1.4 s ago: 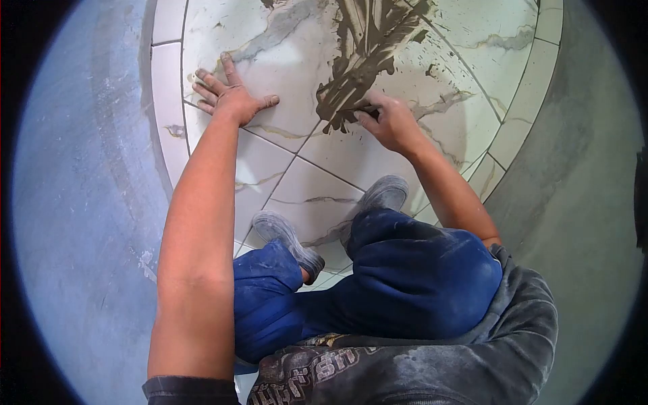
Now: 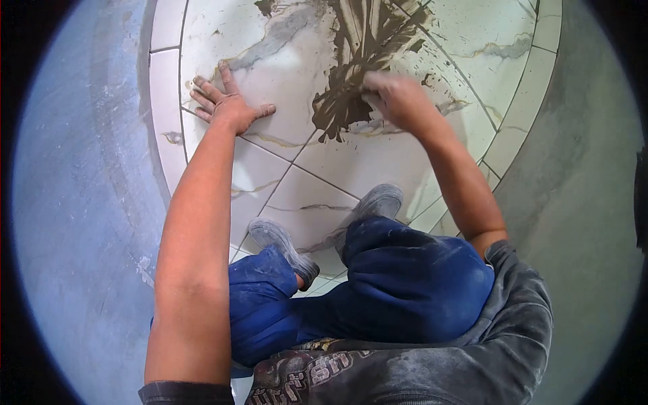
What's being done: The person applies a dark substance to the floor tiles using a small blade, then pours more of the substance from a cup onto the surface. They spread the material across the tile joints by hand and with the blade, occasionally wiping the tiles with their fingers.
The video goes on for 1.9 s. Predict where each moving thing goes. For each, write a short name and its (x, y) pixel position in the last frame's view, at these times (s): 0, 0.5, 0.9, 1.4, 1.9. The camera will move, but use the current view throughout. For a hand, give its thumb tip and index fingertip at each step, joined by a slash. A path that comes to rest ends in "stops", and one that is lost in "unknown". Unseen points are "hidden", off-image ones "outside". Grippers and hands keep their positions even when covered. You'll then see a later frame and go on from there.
small grout blade: (366, 90) (384, 74) (331, 136) (417, 55) (361, 44)
right hand: (369, 95)/(371, 90) (383, 82)/(384, 77) (339, 143)/(340, 137) (411, 65)/(415, 58) (379, 55)/(373, 51)

